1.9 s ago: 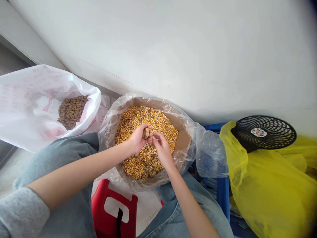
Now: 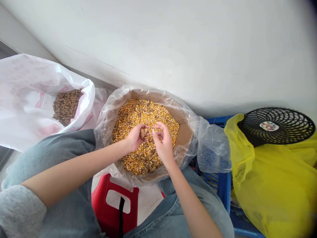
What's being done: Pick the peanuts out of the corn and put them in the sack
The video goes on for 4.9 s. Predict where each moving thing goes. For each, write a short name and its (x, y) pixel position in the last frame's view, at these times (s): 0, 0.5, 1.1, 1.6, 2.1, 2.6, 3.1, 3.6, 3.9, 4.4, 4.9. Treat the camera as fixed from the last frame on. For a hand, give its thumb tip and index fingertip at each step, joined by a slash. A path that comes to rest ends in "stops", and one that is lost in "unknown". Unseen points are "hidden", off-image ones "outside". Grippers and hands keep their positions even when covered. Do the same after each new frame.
right hand: (154, 133)/(155, 125) (136, 163)/(133, 157) (140, 157)/(135, 155) (146, 148)/(139, 146) (153, 134)/(150, 132) (150, 138)/(145, 134) (159, 132)/(156, 130) (147, 156)/(146, 154) (147, 157)/(145, 157) (148, 154)/(146, 154) (150, 143)/(148, 141)

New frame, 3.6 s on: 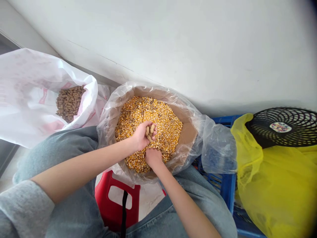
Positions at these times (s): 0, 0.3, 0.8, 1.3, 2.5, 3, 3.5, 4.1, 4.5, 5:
right hand: (149, 154)/(148, 153) (149, 155)/(147, 155) (150, 153)/(148, 152) (153, 142)/(151, 139) (158, 133)/(155, 131) (149, 151)/(149, 146) (148, 160)/(146, 155) (150, 159)/(147, 158) (149, 144)/(147, 142) (170, 126)/(172, 124)

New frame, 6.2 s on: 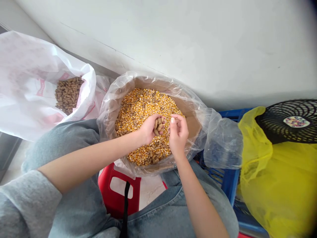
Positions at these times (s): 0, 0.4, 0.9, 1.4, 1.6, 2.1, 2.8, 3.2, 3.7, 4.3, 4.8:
tan peanut in shell: hidden hidden hidden hidden hidden (172, 122) (164, 123) (165, 122) hidden hidden hidden
right hand: (174, 121)/(171, 117) (154, 144)/(153, 141) (156, 152)/(153, 152) (154, 145)/(149, 144) (156, 132)/(152, 130) (176, 120)/(178, 112) (168, 124)/(166, 116) (170, 124)/(168, 116) (177, 119)/(177, 111) (155, 144)/(153, 141) (154, 152)/(154, 151)

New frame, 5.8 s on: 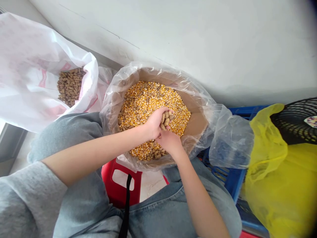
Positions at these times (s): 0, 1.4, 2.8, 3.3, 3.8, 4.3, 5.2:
right hand: (158, 135)/(159, 136) (168, 130)/(170, 128) (195, 115)/(193, 112) (154, 127)/(153, 121) (151, 134)/(150, 125) (155, 130)/(152, 127) (181, 126)/(179, 119)

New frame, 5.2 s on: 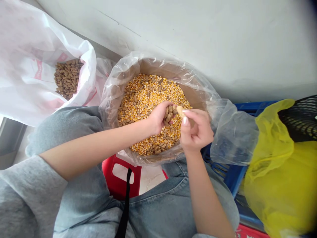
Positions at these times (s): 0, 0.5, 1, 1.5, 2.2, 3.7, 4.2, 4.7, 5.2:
long pale peanut in shell: (181, 112) (165, 115) stops
small pale peanut in shell: hidden hidden hidden hidden hidden hidden (197, 105) (187, 111) (176, 113)
right hand: (184, 122)/(182, 113) (169, 123)/(166, 115) (170, 120)/(169, 118) (180, 118)/(178, 113) (152, 133)/(153, 123) (160, 122)/(157, 118) (201, 106)/(197, 98) (189, 114)/(191, 109) (177, 116)/(178, 113)

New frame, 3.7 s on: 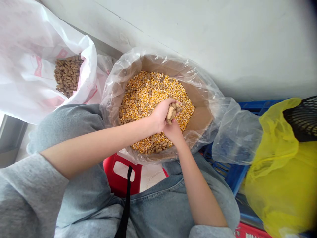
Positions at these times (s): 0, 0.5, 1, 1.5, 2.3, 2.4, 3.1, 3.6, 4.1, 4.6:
small pale peanut in shell: hidden (201, 104) (191, 109) (179, 111) (177, 109) stops
right hand: (162, 120)/(159, 117) (205, 104)/(200, 96) (192, 112)/(195, 107) (180, 115)/(181, 111) (181, 111)/(178, 108) (182, 111)/(179, 108) (150, 132)/(151, 120) (149, 127)/(151, 116) unknown

